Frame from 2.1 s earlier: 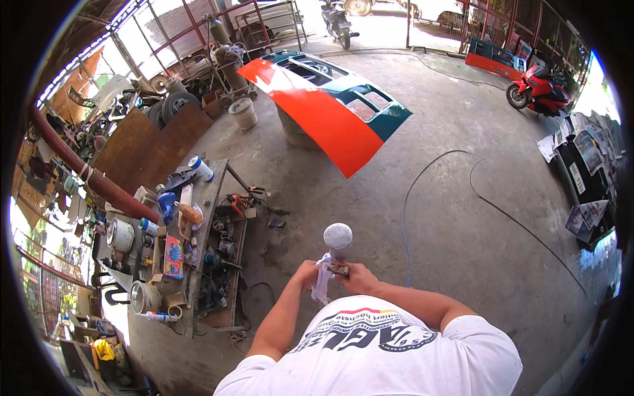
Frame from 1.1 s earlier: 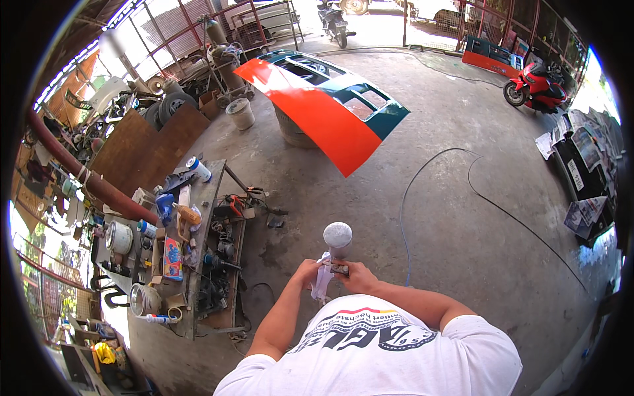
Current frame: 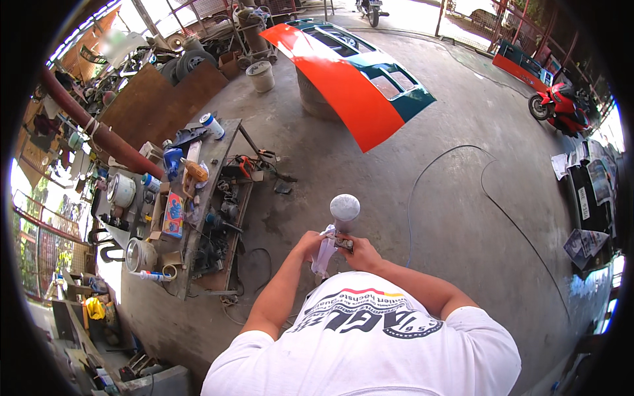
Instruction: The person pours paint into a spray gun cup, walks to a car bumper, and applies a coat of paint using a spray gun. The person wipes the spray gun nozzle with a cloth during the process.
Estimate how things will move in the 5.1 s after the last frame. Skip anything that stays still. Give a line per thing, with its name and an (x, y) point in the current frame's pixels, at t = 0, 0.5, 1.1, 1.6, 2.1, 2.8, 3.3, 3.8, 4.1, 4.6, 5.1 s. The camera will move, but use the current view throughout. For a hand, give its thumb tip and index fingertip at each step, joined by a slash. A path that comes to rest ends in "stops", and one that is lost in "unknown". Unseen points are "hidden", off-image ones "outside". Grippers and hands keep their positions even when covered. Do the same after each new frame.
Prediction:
metal spray gun with paint cup: (343, 224) (337, 243) (315, 217) (318, 204) (304, 192) (327, 170) (371, 197) (407, 215) (431, 215) (500, 166) (498, 131)
white cloth: (324, 252) (345, 207) (271, 256) (272, 275) (247, 226) (196, 151) stops
blue air hose: (409, 205) (409, 205) (409, 205) (409, 205) (409, 205) (409, 205) (388, 141) (431, 157) (439, 151) (440, 132) (455, 123)
left hand: (329, 234)/(327, 243) (340, 203)/(328, 192) (256, 243)/(268, 243) (262, 268)/(267, 271) (238, 218)/(238, 221) (293, 191)/(301, 196) (335, 198)/(341, 196) (391, 217)/(401, 218) (416, 219)/(423, 214) (479, 192)/(483, 200) (481, 151)/(485, 157)
right hand: (341, 250)/(339, 237) (337, 252)/(333, 240) (310, 239)/(311, 225) (308, 227)/(310, 215) (300, 209)/(302, 199) (308, 176)/(319, 172) (350, 199)/(361, 198) (388, 226)/(393, 224) (413, 227)/(418, 224) (496, 163)/(490, 171) (495, 125)/(488, 134)

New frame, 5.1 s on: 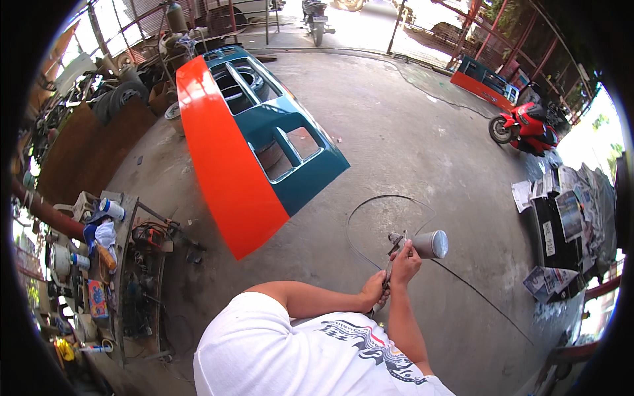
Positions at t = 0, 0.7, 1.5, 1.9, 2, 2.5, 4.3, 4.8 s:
metal spray gun with paint cup: (414, 247) (449, 186) (421, 115) (401, 87) (397, 79) (371, 62) (290, 56) (289, 59)
blue air hose: (349, 228) (361, 205) (373, 188) (363, 164) (355, 162) (381, 139) (360, 157) (349, 159)
left hand: (384, 270)/(389, 279) (436, 213)/(440, 221) (418, 136)/(420, 141) (402, 106)/(404, 109) (401, 99)/(404, 102) (379, 79)/(380, 81) (342, 100)/(341, 105) (334, 102)/(334, 106)
right hand: (409, 239)/(398, 249) (436, 188)/(434, 186) (412, 117)/(416, 113) (395, 90)/(395, 87) (392, 84)/(392, 80) (366, 66)/(364, 63) (293, 60)/(288, 61) (291, 63)/(288, 65)

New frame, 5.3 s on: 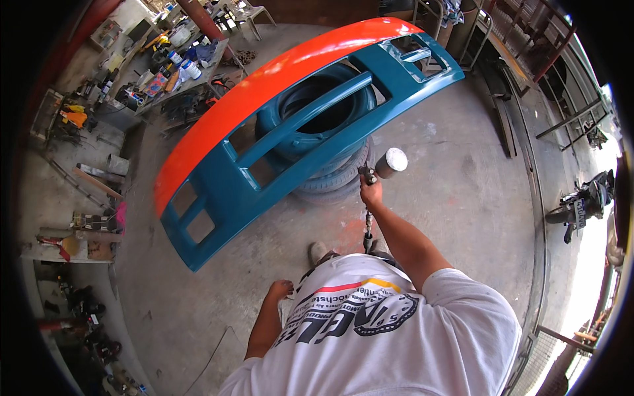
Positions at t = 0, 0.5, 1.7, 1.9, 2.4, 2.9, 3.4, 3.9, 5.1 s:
metal spray gun with paint cup: (379, 170) (378, 163) (311, 321) (308, 328) (326, 330) (334, 326) (364, 282) (390, 284) (255, 322)
blue air hose: (288, 297) (293, 296) (214, 367) (217, 371) (228, 380) (231, 378) (229, 380) (267, 371) (210, 370)
left hand: (293, 283)/(293, 283) (300, 301)/(299, 298) (305, 336)/(310, 331) (303, 343)/(308, 337) (323, 346)/(325, 339) (330, 344)/(329, 338) (354, 319)/(358, 318) (369, 316)/(377, 321) (259, 345)/(266, 346)
right hand: (361, 175)/(368, 171) (364, 173)/(372, 164) (306, 336)/(311, 327) (307, 343)/(307, 334) (322, 346)/(323, 336) (333, 340)/(332, 331) (346, 290)/(346, 293) (370, 285)/(372, 283) (243, 326)/(248, 323)

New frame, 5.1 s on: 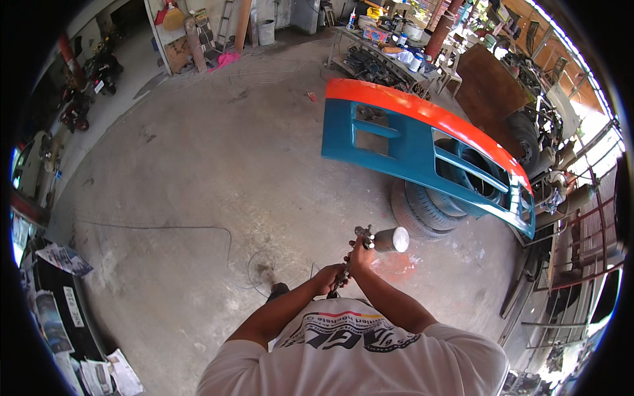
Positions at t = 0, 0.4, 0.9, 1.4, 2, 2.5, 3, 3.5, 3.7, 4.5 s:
metal spray gun with paint cup: (375, 241) (285, 192) (272, 130) (294, 116) (308, 68) (297, 77) (305, 82) (295, 106) (291, 122) (292, 136)
blue air hose: (230, 238) (210, 213) (185, 179) (225, 136) (229, 117) (239, 88) (240, 101) (239, 111) (232, 121) (232, 124)
left hand: (343, 263)/(348, 270) (261, 226)/(268, 231) (236, 166)/(237, 172) (226, 132)/(225, 131) (236, 109)/(233, 112) (235, 86)/(230, 90) (238, 99)/(232, 103) (235, 109)/(230, 111) (230, 119)/(225, 120) (228, 122)/(224, 124)
right hand: (358, 234)/(357, 237) (269, 192)/(272, 194) (259, 126)/(260, 130) (282, 109)/(293, 113) (301, 63)/(308, 67) (293, 72)/(298, 76) (300, 79)/(306, 80) (294, 102)/(300, 103) (291, 116)/(296, 118) (295, 128)/(300, 134)

